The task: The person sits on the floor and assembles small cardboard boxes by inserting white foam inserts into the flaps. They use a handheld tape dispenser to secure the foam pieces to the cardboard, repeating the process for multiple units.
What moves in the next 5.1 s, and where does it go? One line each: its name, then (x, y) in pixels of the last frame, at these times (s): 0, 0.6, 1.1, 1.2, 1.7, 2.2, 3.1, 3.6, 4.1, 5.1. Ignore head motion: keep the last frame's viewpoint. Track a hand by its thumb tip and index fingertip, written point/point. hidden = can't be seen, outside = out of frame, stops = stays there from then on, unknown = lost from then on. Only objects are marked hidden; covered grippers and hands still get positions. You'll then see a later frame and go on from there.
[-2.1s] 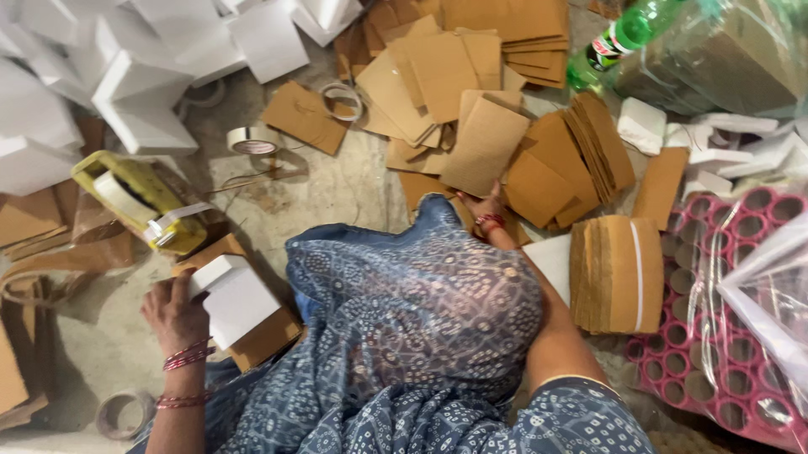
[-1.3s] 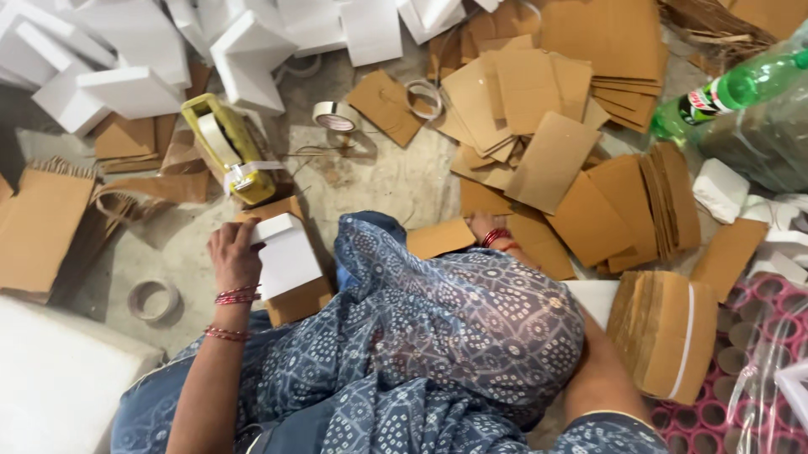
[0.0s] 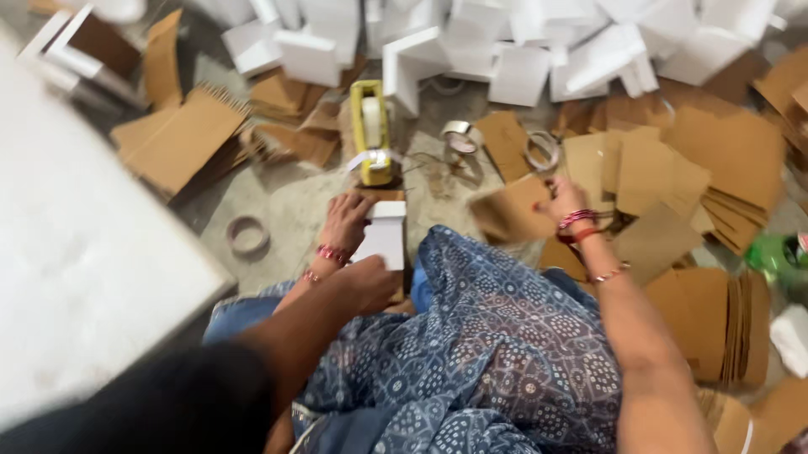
white foam corner piece with cardboard backing: (383, 233) (378, 223) (353, 250) (354, 247) (363, 232) (371, 217) (375, 206) (380, 203) (383, 206) (368, 210)
brown cardboard liner sheet: (511, 212) (398, 240) (386, 234) (378, 241) (378, 251) (370, 250) (378, 242) (382, 238) (382, 243) (371, 246)
left hand: (366, 218)/(376, 199) (370, 226)/(377, 203) (376, 217)/(382, 202) (374, 217)/(381, 203) (373, 218)/(380, 197) (367, 208)/(375, 202) (349, 215)/(354, 203) (351, 216)/(357, 198) (355, 218)/(361, 202) (408, 324)/(413, 298)
right hand: (529, 207)/(544, 184) (409, 233)/(407, 220) (391, 220)/(390, 206) (388, 229)/(386, 207) (386, 231)/(376, 216) (373, 226)/(369, 222) (407, 188)/(406, 180) (400, 250)/(403, 216) (394, 226)/(397, 205) (387, 224)/(387, 199)

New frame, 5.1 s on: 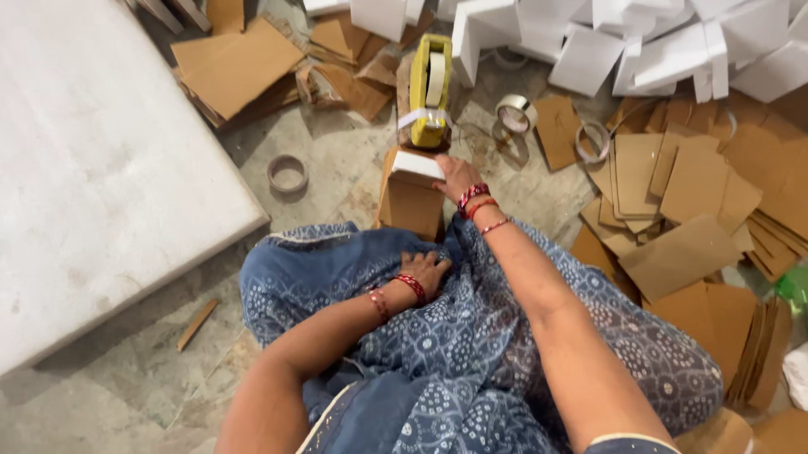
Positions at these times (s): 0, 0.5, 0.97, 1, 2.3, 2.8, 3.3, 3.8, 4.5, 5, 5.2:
white foam corner piece with cardboard backing: (418, 168) (420, 169) (421, 168) (420, 167) (437, 162) (436, 162) (432, 170) (431, 161) (436, 176) (438, 168) (433, 166)
left hand: (439, 284)/(447, 261) (453, 246)/(459, 225) (454, 269)/(452, 265) (453, 270)/(449, 270) (423, 174)/(429, 152) (423, 170)/(428, 153) (419, 174)/(432, 155) (415, 171)/(427, 150) (419, 175)/(427, 159) stops
right hand: (434, 185)/(438, 160) (437, 185)/(441, 163) (437, 186)/(441, 164) (436, 186)/(441, 164) (454, 117)/(458, 122) (453, 171)/(455, 173) (441, 183)/(453, 178) (450, 130)/(447, 131) (431, 168)/(433, 166) (440, 182)/(444, 151) (431, 180)/(447, 158)

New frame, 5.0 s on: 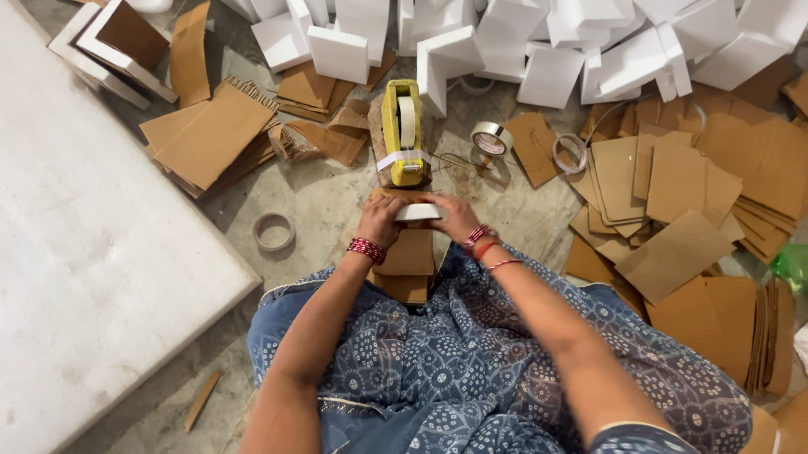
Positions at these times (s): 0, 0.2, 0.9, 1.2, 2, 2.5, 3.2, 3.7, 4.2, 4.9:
brown cardboard liner sheet: (408, 250) (404, 249) (413, 247) (414, 248) (413, 249) (425, 258) (429, 256) (429, 262) (428, 237) (407, 247)
right hand: (423, 226)/(421, 195) (413, 223)/(425, 199) (416, 155)/(421, 153) (411, 172)/(418, 175) (412, 232)/(408, 223) (426, 188)/(428, 189) (418, 206)/(423, 208) (419, 218)/(422, 201) (446, 230)/(464, 210) (423, 203)/(426, 178)

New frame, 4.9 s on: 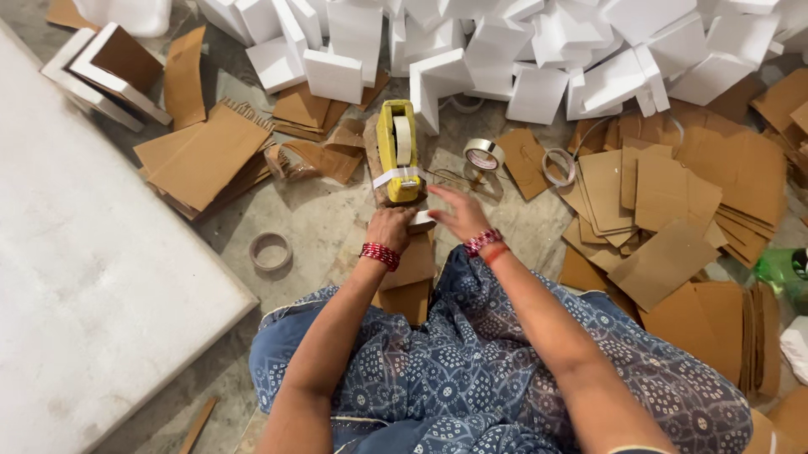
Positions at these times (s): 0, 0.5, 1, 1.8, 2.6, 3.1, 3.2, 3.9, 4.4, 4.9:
left hand: (404, 222)/(415, 209) (404, 223)/(411, 207) (404, 225)/(411, 209) (400, 229)/(411, 215) (400, 227)/(409, 212) (405, 227)/(405, 214) (409, 227)/(406, 214) (400, 235)/(397, 216) (414, 228)/(410, 208) (411, 229)/(414, 210)
right hand: (429, 212)/(432, 187) (432, 175)/(422, 168) (423, 188)/(429, 190) (424, 230)/(436, 225) (409, 187)/(412, 193) (413, 215)/(418, 213) (416, 210)/(419, 202) (432, 242)/(435, 224) (408, 168)/(414, 175) (424, 241)/(422, 244)

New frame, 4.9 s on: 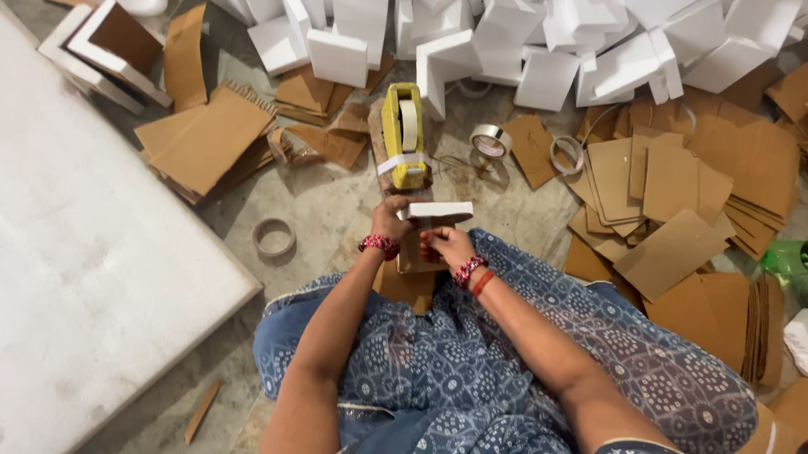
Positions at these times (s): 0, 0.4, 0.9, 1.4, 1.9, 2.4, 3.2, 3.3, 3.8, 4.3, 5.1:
white foam corner piece with cardboard backing: (438, 211) (435, 216) (432, 215) (420, 217) (417, 215) (409, 216) (414, 222) (416, 217) (414, 220) (434, 212) (438, 210)
brown cardboard liner sheet: (418, 250) (416, 254) (430, 251) (428, 254) (430, 250) (414, 251) (411, 255) (413, 251) (420, 261) (416, 234) (438, 234)
left hand: (415, 223)/(417, 203) (420, 229)/(418, 207) (419, 227)/(417, 211) (420, 228)/(415, 212) (424, 221)/(405, 205) (400, 223)/(406, 207) (406, 228)/(399, 213) (406, 227)/(397, 214) (405, 229)/(398, 216) (406, 225)/(403, 199) (417, 224)/(421, 196)
right hand: (427, 235)/(425, 238) (421, 233)/(419, 223) (435, 188)/(434, 189) (411, 188)/(416, 194) (415, 203)/(421, 202) (407, 196)/(407, 197) (413, 210)/(425, 215) (420, 207)/(431, 211) (430, 216)/(431, 216) (458, 243)/(452, 206) (416, 153)/(420, 161)

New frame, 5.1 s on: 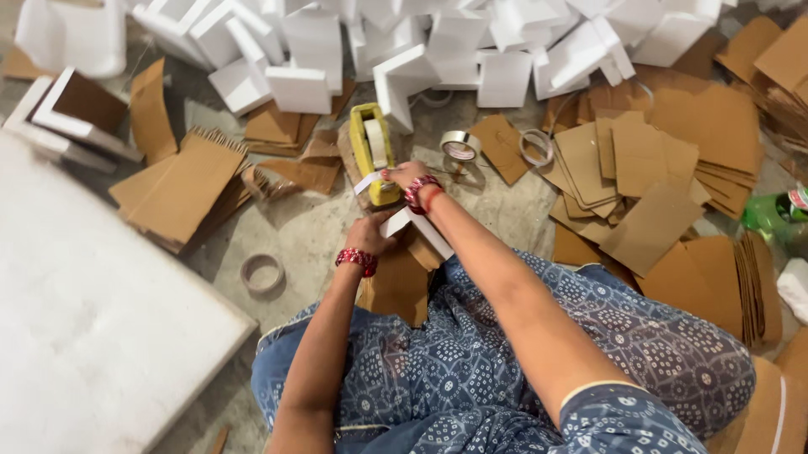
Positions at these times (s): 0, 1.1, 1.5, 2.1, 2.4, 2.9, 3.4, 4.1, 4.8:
white foam corner piece with cardboard backing: (410, 222) (411, 218) (411, 221) (420, 230) (431, 251) (433, 263) (411, 257) (465, 254) hidden
brown cardboard liner sheet: (415, 245) (418, 238) (417, 245) (424, 251) (428, 269) (434, 292) (421, 277) (479, 274) hidden
left hand: (392, 239)/(392, 212) (393, 240)/(390, 212) (394, 242)/(391, 220) (397, 251)/(397, 223) (402, 257)/(410, 238) (418, 271)/(433, 255) (413, 270)/(408, 243) (351, 237)/(353, 230) (386, 248)/(380, 235)
right hand: (380, 171)/(386, 177) (399, 247)/(408, 228) (409, 197)/(409, 197) (398, 212)/(405, 212) (416, 227)/(422, 223) (429, 231)/(440, 201) (421, 236)/(420, 236) (465, 273)/(450, 260) (715, 443)/(650, 434)

